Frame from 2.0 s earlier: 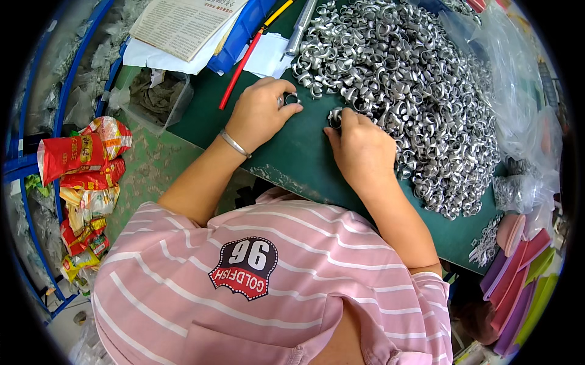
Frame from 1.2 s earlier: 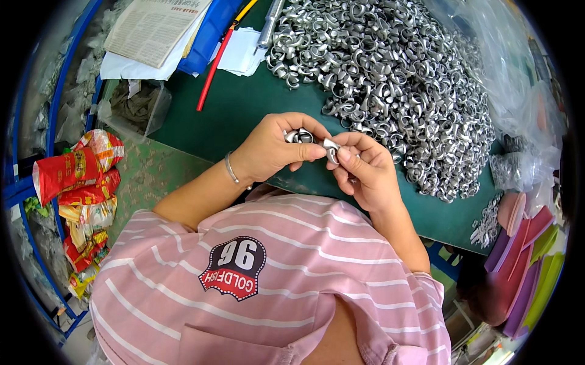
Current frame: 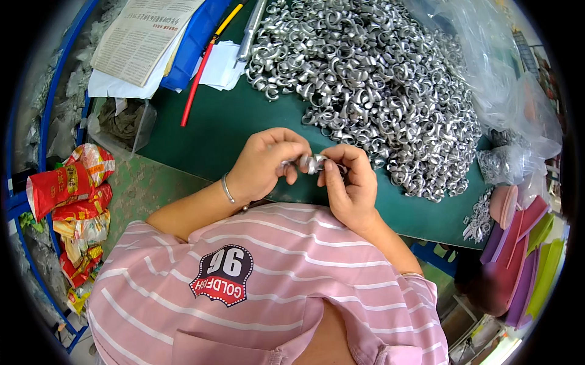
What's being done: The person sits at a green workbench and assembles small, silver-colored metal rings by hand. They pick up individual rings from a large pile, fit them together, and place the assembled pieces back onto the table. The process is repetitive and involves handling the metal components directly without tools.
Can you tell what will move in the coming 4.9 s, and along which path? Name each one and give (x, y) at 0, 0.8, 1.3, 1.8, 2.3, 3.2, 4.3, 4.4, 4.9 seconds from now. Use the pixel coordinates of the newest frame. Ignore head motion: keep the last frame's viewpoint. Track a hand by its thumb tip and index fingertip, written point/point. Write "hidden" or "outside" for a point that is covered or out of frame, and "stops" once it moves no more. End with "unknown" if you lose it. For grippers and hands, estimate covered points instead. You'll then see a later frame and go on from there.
bunch of silver rings: (291, 164) (302, 142) (297, 146) (296, 157) (285, 155) (309, 120) (314, 153) (313, 152) (306, 164)
small cluster of silver rings: (314, 164) (340, 142) (329, 150) (314, 146) hidden hidden hidden hidden hidden
small cluster of silver rings: hidden hidden hidden hidden (365, 139) (348, 155) (343, 147) (343, 155) (335, 147)
left hand: (304, 152)/(309, 153) (327, 156)/(332, 132) (322, 151)/(320, 148) (297, 138)/(308, 137) (294, 131)/(298, 135) (319, 126)/(317, 112) (334, 172)/(338, 147) (337, 170)/(338, 152) (332, 155)/(332, 157)
right hand: (326, 163)/(328, 152) (349, 152)/(349, 152) (341, 149)/(335, 146) (340, 142)/(348, 137) (368, 130)/(359, 126) (347, 167)/(355, 161) (353, 147)/(352, 148) (352, 150)/(350, 152) (356, 153)/(355, 149)

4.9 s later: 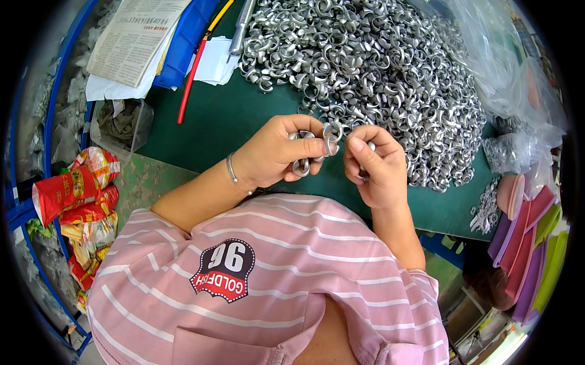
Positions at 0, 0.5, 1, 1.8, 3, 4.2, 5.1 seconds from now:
bunch of silver rings: (302, 155) (299, 164) (298, 162) (299, 158) (295, 151) (293, 140) (423, 102)
small cluster of silver rings: (331, 136) (333, 146) (345, 144) (332, 138) hidden hidden hidden
left hand: (328, 144)/(328, 146) (326, 139)/(327, 150) (323, 133)/(327, 149) (324, 135)/(324, 143) (296, 123)/(313, 133) (313, 130)/(318, 127) (358, 125)/(370, 104)
right hand: (353, 142)/(351, 138) (335, 156)/(345, 150) (340, 159)/(373, 154) (341, 154)/(345, 132) (360, 123)/(367, 122) (373, 118)/(369, 110) (449, 88)/(430, 68)

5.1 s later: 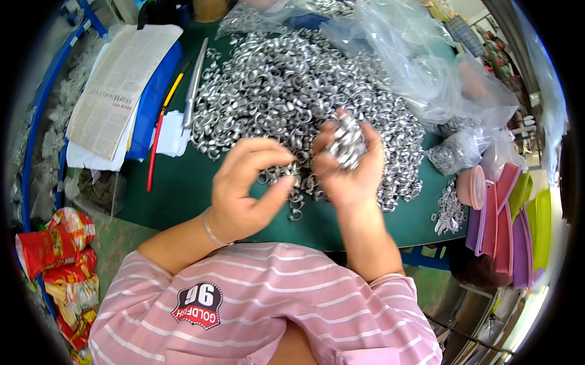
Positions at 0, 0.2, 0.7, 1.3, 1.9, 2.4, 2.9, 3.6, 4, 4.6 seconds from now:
bunch of silver rings: (346, 142) (438, 62) hidden hidden hidden hidden hidden hidden hidden hidden
bunch of silver rings: hidden hidden hidden (280, 185) (267, 185) (254, 192) (256, 193) (256, 187) (279, 207) (270, 198)
left hand: (285, 178)/(289, 160) (247, 178)/(247, 166) (264, 182)/(267, 171) (268, 194)/(268, 183) (265, 197)/(267, 174) (273, 209)/(277, 180) (271, 197)/(276, 194) (257, 182)/(261, 180) (282, 208)/(286, 198) (274, 188)/(278, 192)
right hand: (368, 123)/(348, 111) (448, 51)/(435, 45) (321, 173)/(314, 163) (295, 191)/(301, 179) (301, 189)/(297, 181) (306, 178)/(297, 174) (302, 190)/(294, 181) (299, 222)/(306, 215) (304, 226)/(315, 216) (305, 204)/(307, 200)

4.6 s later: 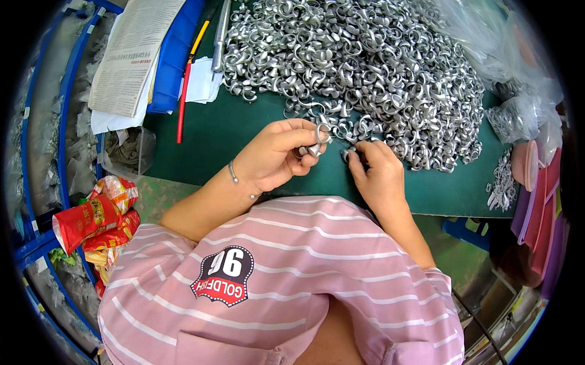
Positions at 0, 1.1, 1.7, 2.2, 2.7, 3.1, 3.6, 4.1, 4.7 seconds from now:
bunch of silver rings: (314, 144) (316, 148) (311, 156) (307, 143) (297, 105) (295, 105) (297, 128) (310, 147) (310, 149)
small cluster of silver rings: (348, 154) (332, 140) (334, 139) (362, 106) outside hidden hidden hidden hidden
small cluster of silver rings: hidden hidden hidden hidden hidden hidden (342, 139) (343, 155) (344, 154)
left hand: (318, 132)/(323, 138) (319, 134)/(327, 138) (316, 132)/(328, 147) (311, 114)/(321, 134) (298, 105)/(309, 99) (290, 100)/(306, 89) (317, 133)/(322, 125) (330, 153)/(337, 148) (332, 155)/(332, 151)
right hand: (355, 153)/(357, 149) (335, 152)/(341, 146) (336, 150)/(339, 130) (353, 115)/(359, 113) outside (400, 63)/(395, 59) (346, 155)/(349, 149) (346, 171)/(349, 165) (344, 166)/(352, 142)

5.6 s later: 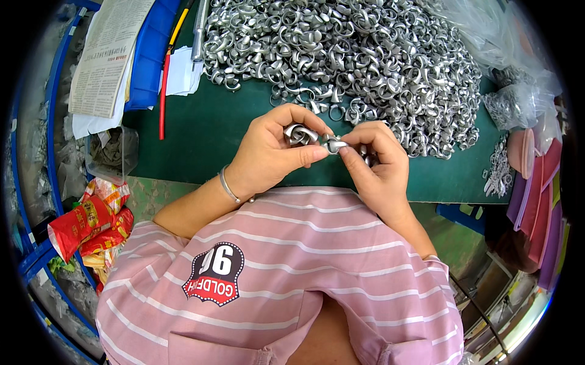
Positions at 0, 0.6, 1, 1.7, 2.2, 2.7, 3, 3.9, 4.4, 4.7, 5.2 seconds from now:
bunch of silver rings: (299, 135) (300, 129) (301, 135) (296, 124) (283, 125) (287, 116) (273, 79) (273, 92) (305, 121) (321, 137) (315, 147)
small cluster of silver rings: (333, 143) (332, 135) (336, 142) (366, 127) (319, 121) (321, 123) hidden hidden hidden hidden hidden
small cluster of silver rings: hidden hidden hidden (335, 138) (335, 138) (335, 138) (335, 138) (332, 136) (349, 148) (351, 149) (363, 154)
left hand: (323, 152)/(320, 127) (318, 143)/(323, 116) (325, 142)/(327, 129) (288, 114)/(298, 114) (312, 121)/(310, 113) (308, 106)/(313, 112) (273, 79)/(279, 61) (268, 87)/(286, 70) (329, 129)/(334, 121) (330, 134)/(337, 131) (317, 146)/(335, 138)
right hand: (344, 150)/(347, 141) (336, 152)/(341, 142) (351, 139)/(344, 134) (364, 138)/(366, 135) (322, 134)/(328, 123) (327, 126)/(329, 121) outside (346, 144)/(348, 138) (353, 154)/(357, 148) (358, 150)/(357, 146) (365, 160)/(355, 142)

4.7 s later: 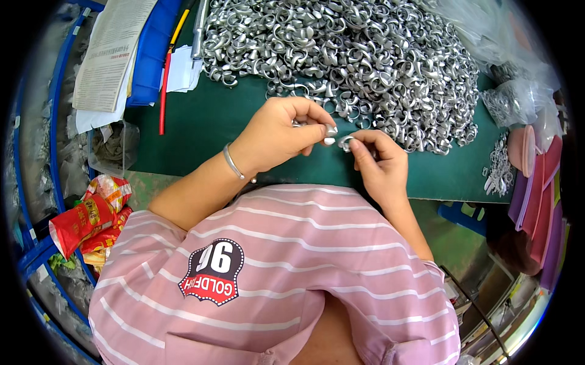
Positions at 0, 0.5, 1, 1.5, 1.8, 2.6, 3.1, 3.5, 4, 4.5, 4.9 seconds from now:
bunch of silver rings: (315, 130) (308, 139) (306, 100) (285, 115) (277, 119) (282, 117) (274, 111) (288, 116) (308, 123) (317, 142) (305, 128)
small cluster of silver rings: hidden hidden hidden hidden hidden hidden (340, 122) (340, 125) (349, 129) (339, 137) (334, 127)
left hand: (324, 128)/(331, 125) (309, 138)/(328, 131) (302, 107)/(307, 96) (303, 125)/(297, 114) (301, 131)/(295, 118) (293, 120)/(300, 109) (292, 114)/(294, 105) (314, 108)/(316, 98) (317, 118)/(320, 116) (326, 142)/(333, 135) (318, 130)/(325, 120)
right hand: (353, 144)/(352, 140) (359, 153)/(349, 134) (342, 112)/(347, 102) (345, 126)/(345, 120) (333, 134)/(336, 128) (347, 115)/(336, 114) (388, 124)/(374, 103) (352, 127)/(353, 119) (355, 119)/(346, 114) (346, 127)/(343, 118) (342, 133)/(348, 127)

